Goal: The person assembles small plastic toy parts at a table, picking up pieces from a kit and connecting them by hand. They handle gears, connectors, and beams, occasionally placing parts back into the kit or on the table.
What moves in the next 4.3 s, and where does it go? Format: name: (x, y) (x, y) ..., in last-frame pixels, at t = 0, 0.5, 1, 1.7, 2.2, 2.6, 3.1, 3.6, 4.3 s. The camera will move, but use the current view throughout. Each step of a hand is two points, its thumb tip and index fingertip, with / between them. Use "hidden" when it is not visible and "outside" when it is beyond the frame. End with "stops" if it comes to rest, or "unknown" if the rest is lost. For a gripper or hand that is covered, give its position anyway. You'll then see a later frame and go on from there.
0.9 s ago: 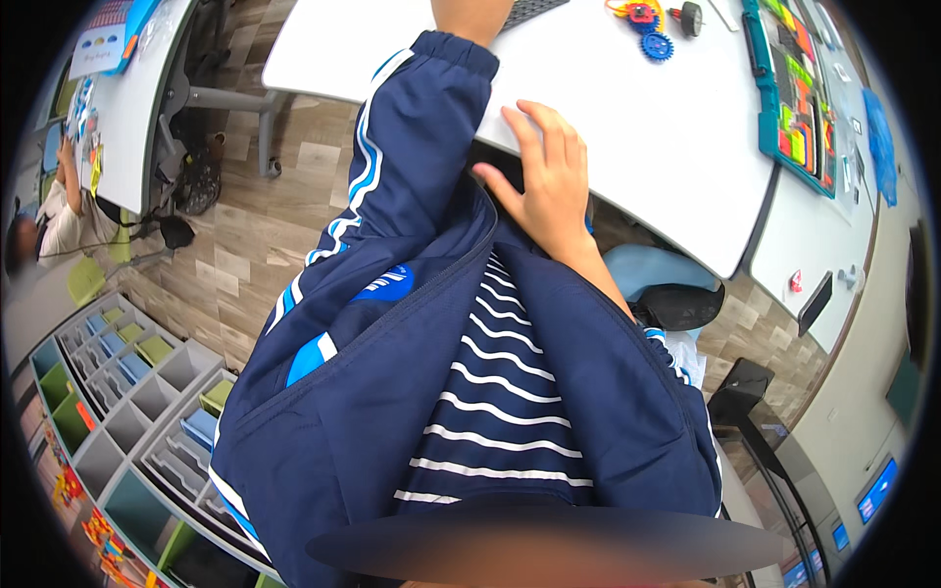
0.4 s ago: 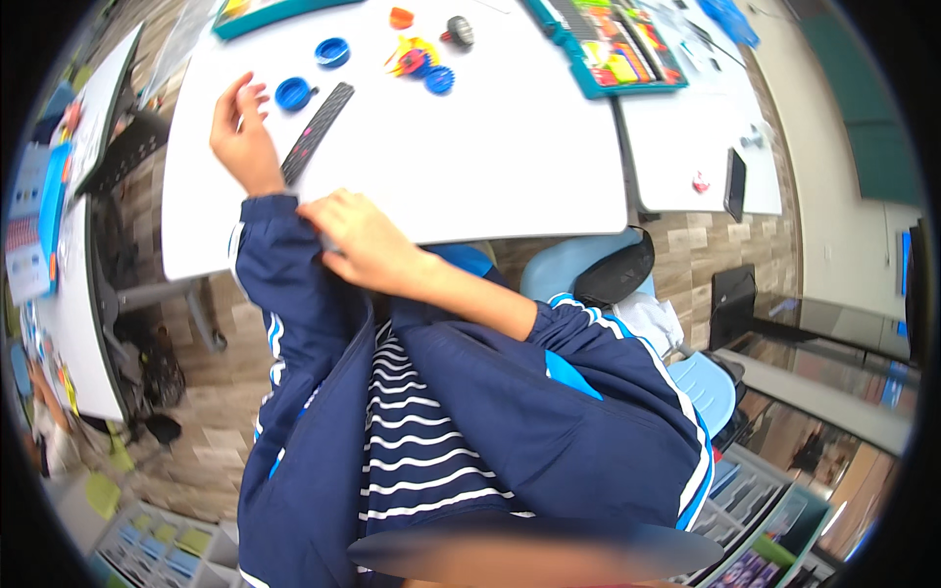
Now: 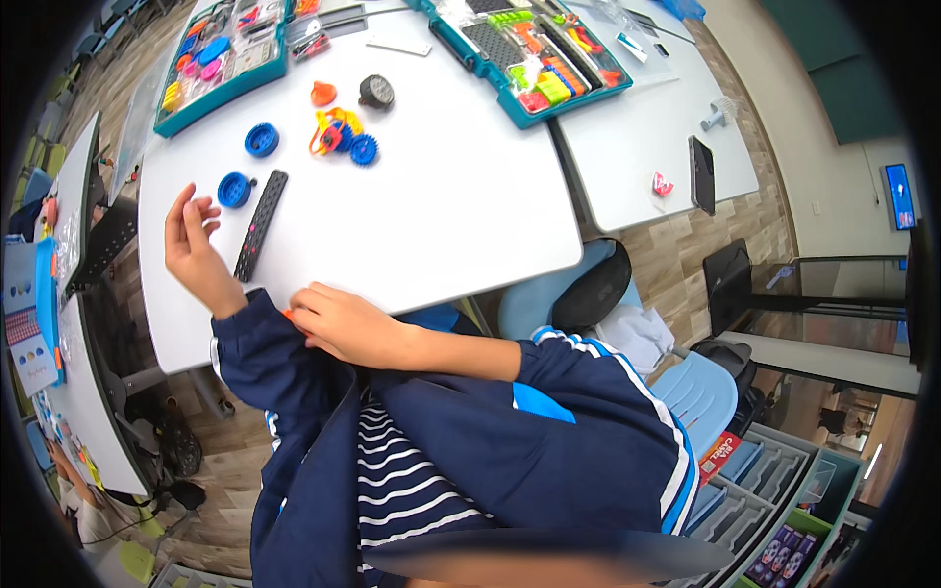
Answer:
orange perforated plate: (291, 316) (525, 124) (444, 166) (444, 166) (444, 166) (444, 166) (444, 166) (441, 167) (241, 244)
small round orange piece: (324, 93) (324, 93) (324, 93) (551, 19) (608, 52) (610, 65) hidden hidden hidden
left hand: (187, 203)/(191, 185) (222, 201)/(221, 191) (252, 213)/(223, 196) (275, 223)/(236, 195) (263, 223)/(235, 197) (261, 224)/(235, 197) (270, 225)/(223, 192) (263, 226)/(226, 196) (242, 248)/(241, 225)
right hand: (314, 344)/(302, 323) (517, 153)/(529, 138) (373, 93)/(367, 79) (556, 19)/(556, 12) (618, 52)/(616, 44) (620, 65)/(614, 59) (605, 55)/(602, 42) (449, 178)/(455, 155) (260, 252)/(247, 217)

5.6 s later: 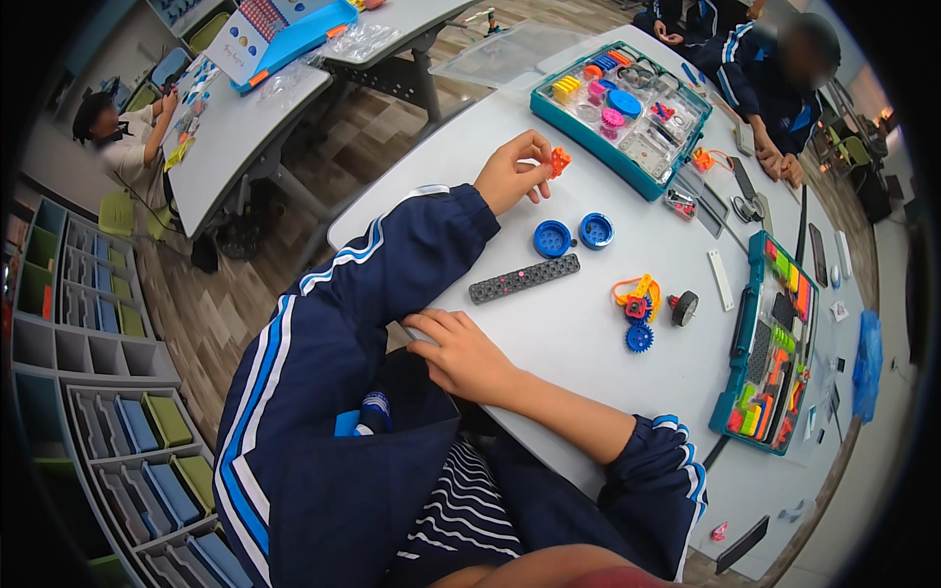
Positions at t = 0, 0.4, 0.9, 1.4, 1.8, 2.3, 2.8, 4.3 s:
orange perforated plate: (557, 160) (554, 150) (566, 36) (613, 54) (612, 55) hidden hidden hidden
left hand: (551, 170)/(553, 158) (553, 167)/(562, 149) (564, 37)/(570, 32) (614, 45)/(612, 40) (608, 51)/(604, 48) (601, 49)/(601, 49) (603, 38)/(612, 39) (567, 238)/(568, 228)
right hand: (434, 365)/(417, 349) (435, 364)/(417, 349) (410, 351)/(401, 338) (352, 313)/(344, 278) (356, 325)/(343, 290) (361, 330)/(348, 294) (372, 330)/(359, 292) (580, 234)/(587, 226)

